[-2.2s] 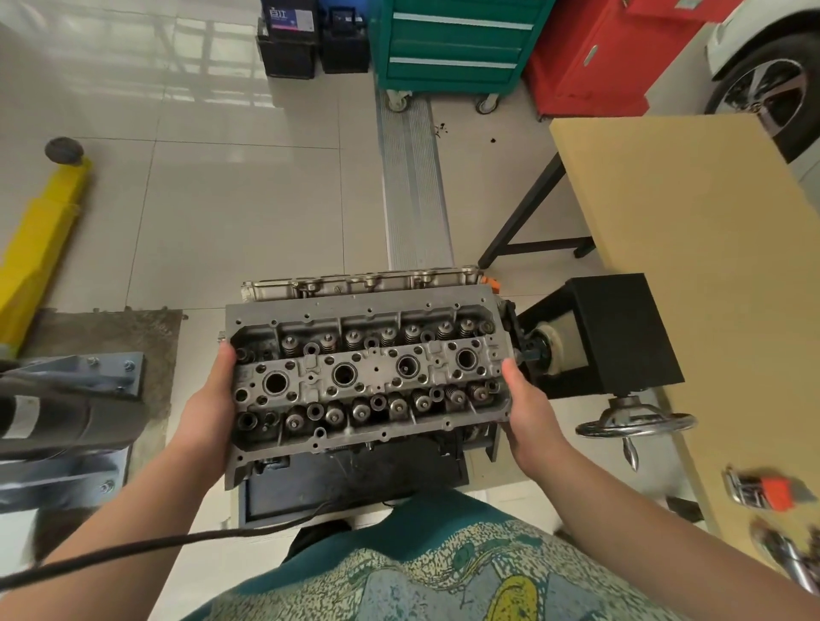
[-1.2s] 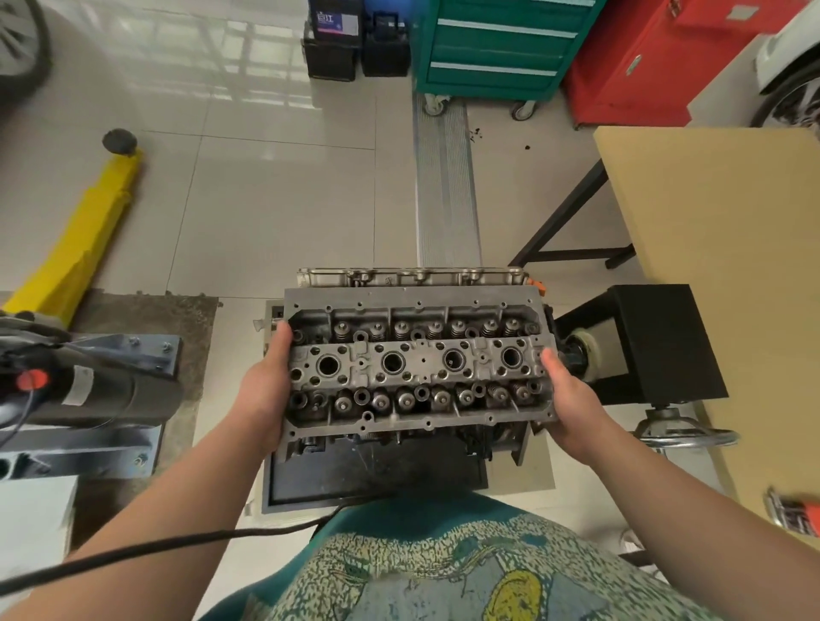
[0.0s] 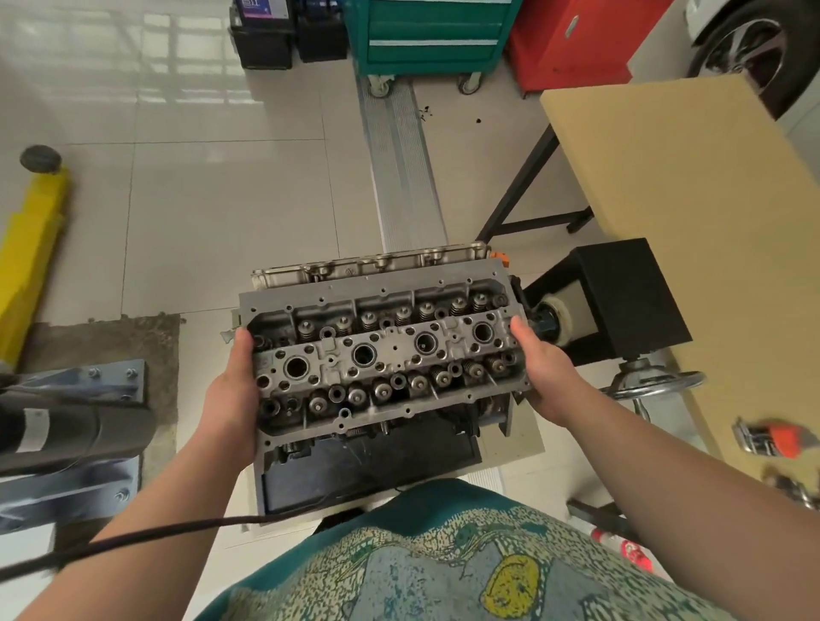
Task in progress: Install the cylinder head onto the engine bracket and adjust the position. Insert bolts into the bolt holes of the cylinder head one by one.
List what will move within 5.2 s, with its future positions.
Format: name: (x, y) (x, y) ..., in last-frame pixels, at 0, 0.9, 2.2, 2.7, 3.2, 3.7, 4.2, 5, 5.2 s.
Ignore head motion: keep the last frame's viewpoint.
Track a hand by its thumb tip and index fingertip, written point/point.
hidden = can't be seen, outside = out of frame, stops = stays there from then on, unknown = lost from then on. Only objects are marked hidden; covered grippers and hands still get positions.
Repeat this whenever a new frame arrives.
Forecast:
bunch of long dark bolts: hidden outside outside outside outside outside (307, 620) (518, 376) (478, 366)
left hand: (250, 329)/(277, 363) (319, 311)/(303, 293) outside outside outside/(804, 460) (420, 420)/(474, 418) (302, 406)/(313, 399) (422, 373)/(427, 351) (416, 384)/(420, 351)
right hand: (509, 322)/(491, 343) (586, 462)/(576, 470) outside outside (793, 496)/(760, 471) (445, 457)/(437, 452) (508, 316)/(516, 306) (429, 363)/(417, 318) (413, 348)/(409, 365)

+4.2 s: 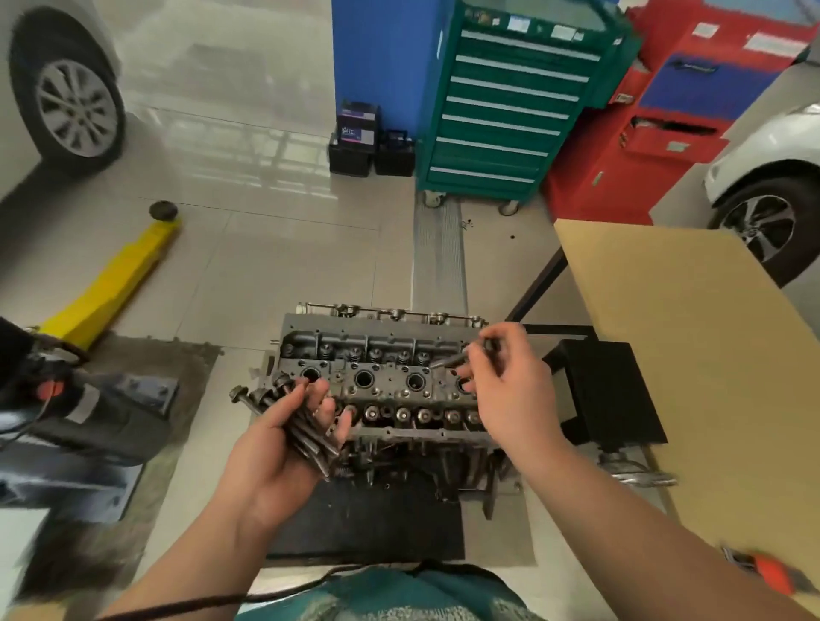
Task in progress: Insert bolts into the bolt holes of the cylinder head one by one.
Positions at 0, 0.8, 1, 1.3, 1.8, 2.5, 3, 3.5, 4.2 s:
bunch of long dark bolts: (292, 423) (445, 351) (426, 349) (398, 318) (302, 335) (280, 332) (287, 337) (293, 359) (219, 379)
long dark bolt: hidden hidden hidden (399, 367) (398, 334) (400, 338) hidden hidden hidden
left hand: (309, 385)/(319, 379) (404, 390)/(412, 377) (399, 402)/(408, 378) (389, 357)/(400, 362) (321, 362)/(327, 351) (314, 363)/(321, 348) (316, 366)/(321, 352) (336, 384)/(344, 371) (257, 387)/(272, 383)
right hand: (468, 346)/(473, 337) (411, 384)/(411, 353) (401, 369)/(396, 384) (414, 336)/(404, 343) (403, 326)/(394, 319) (406, 333)/(396, 323) (390, 335)/(397, 327) (320, 363)/(320, 367) (356, 342)/(341, 331)

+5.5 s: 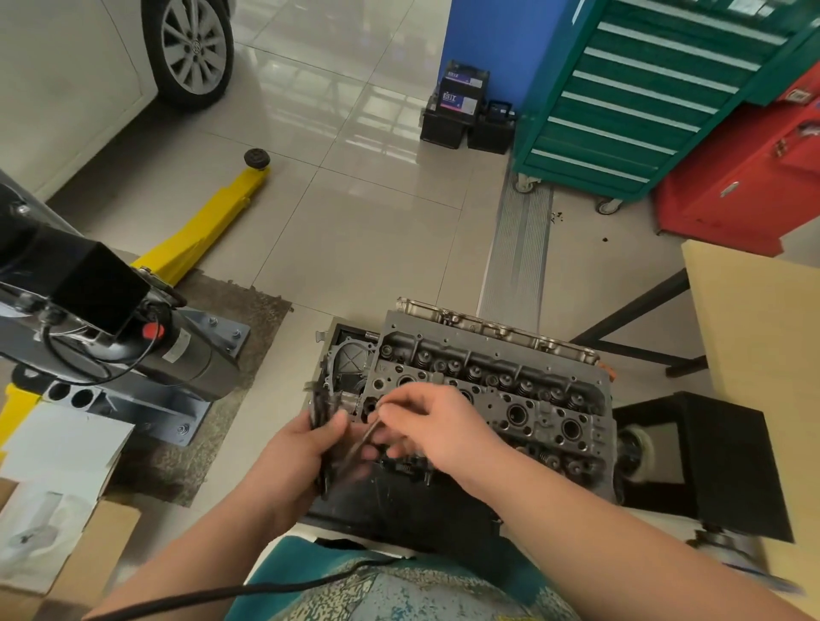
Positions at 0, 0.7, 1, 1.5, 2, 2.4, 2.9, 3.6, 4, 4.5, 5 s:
bunch of long dark bolts: (320, 433) (292, 427) (301, 427) (298, 417) (363, 443) (338, 383) (351, 377) hidden hidden hidden hidden
long dark bolt: (363, 438) (387, 402) (381, 398) hidden hidden hidden hidden hidden hidden hidden hidden
long dark bolt: hidden hidden hidden hidden hidden hidden hidden (485, 440) (529, 448) hidden hidden
long dark bolt: hidden hidden hidden hidden hidden hidden hidden (433, 408) (447, 368) (464, 396) (508, 457)
left hand: (348, 415)/(357, 420) (306, 393)/(325, 401) (316, 393)/(335, 402) (312, 386)/(333, 394) (392, 439)/(396, 461) (361, 378)/(379, 371) (364, 368)/(383, 364) (448, 417)/(471, 417) (454, 363)/(469, 364) (461, 406)/(482, 383) (493, 472)/(505, 457)
right hand: (384, 411)/(376, 408) (391, 402)/(386, 381) (382, 402)/(376, 381) (369, 423)/(372, 377) (383, 416)/(382, 428) (483, 402)/(472, 385) (450, 434)/(445, 403) (502, 416)/(493, 423) (526, 447)/(524, 437) (459, 451)/(499, 392) (517, 457)/(507, 457)

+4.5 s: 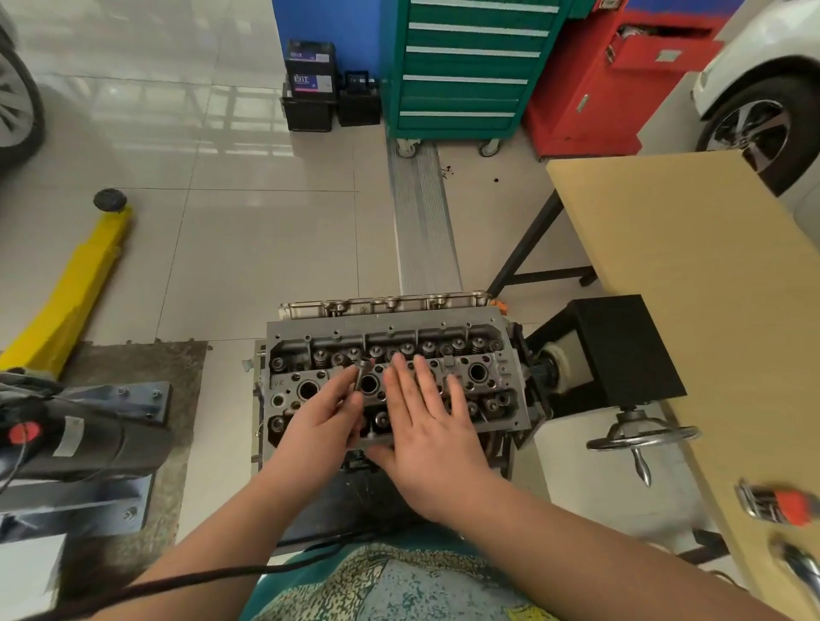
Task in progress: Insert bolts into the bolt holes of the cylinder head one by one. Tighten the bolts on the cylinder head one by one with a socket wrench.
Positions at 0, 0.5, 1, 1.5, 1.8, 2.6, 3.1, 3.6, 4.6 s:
long dark bolt: (357, 383) (409, 425) (467, 399) (482, 408) hidden hidden hidden hidden hidden
left hand: (359, 393)/(371, 364) (403, 444)/(407, 426) (399, 449)/(414, 398) (394, 441)/(412, 395) (394, 441)/(412, 396) (469, 465)/(476, 392) (515, 453)/(511, 402) (728, 500)/(733, 479) (785, 527)/(783, 528)
right hand: (369, 437)/(391, 366) (414, 423)/(409, 426) (481, 404)/(479, 390) (475, 411)/(474, 398) (463, 396)/(472, 374) (519, 406)/(518, 386) outside outside outside

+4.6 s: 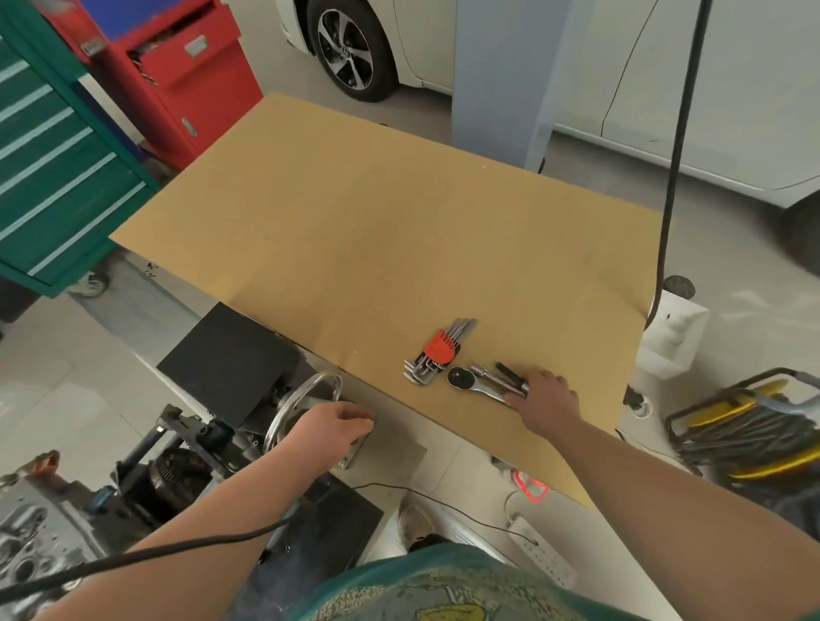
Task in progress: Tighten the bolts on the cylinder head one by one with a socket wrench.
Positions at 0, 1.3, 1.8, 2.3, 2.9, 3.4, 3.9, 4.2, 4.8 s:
chrome socket extension bar: (497, 382) outside outside outside outside outside outside outside (31, 459)
black bit socket with chrome base: (515, 378) outside outside outside outside outside outside outside outside
left hand: (368, 419)/(375, 416) outside outside outside outside outside outside outside outside
right hand: (507, 391)/(525, 389) outside outside outside outside outside outside outside outside

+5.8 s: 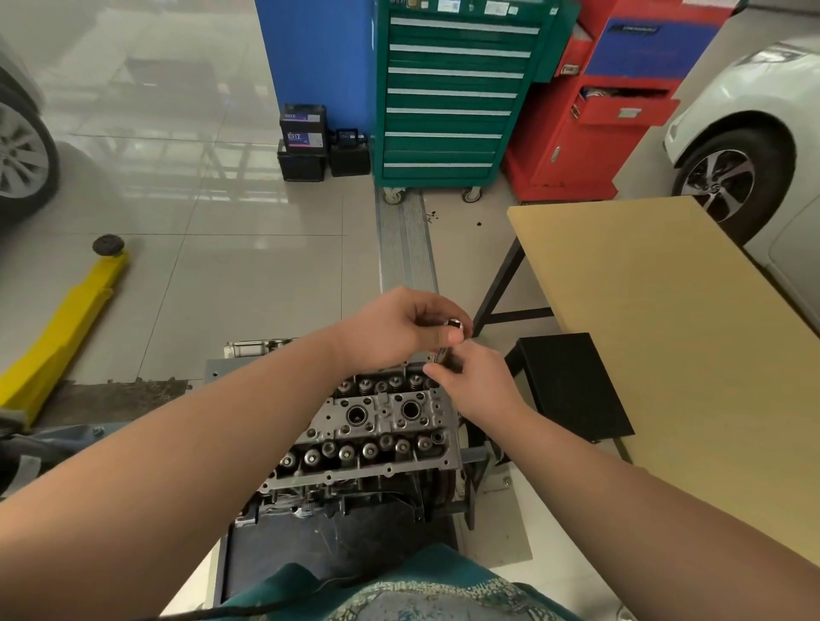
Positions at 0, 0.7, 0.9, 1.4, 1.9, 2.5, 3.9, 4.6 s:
chrome socket extension bar: (450, 341) (457, 331) (461, 337) (462, 329) (468, 336) hidden (454, 334) hidden
left hand: (458, 334)/(469, 327) (447, 351)/(464, 346) (451, 355)/(467, 340) (456, 354)/(464, 352) (467, 365)/(472, 348) (466, 358)/(463, 353) (456, 357)/(445, 357) (464, 365)/(457, 357)
right hand: (423, 365)/(433, 368) (447, 325)/(452, 317) (456, 333)/(454, 325) (432, 328)/(463, 313) (457, 339)/(469, 333) (454, 315)/(482, 322) (446, 340)/(457, 326) (432, 326)/(471, 332)

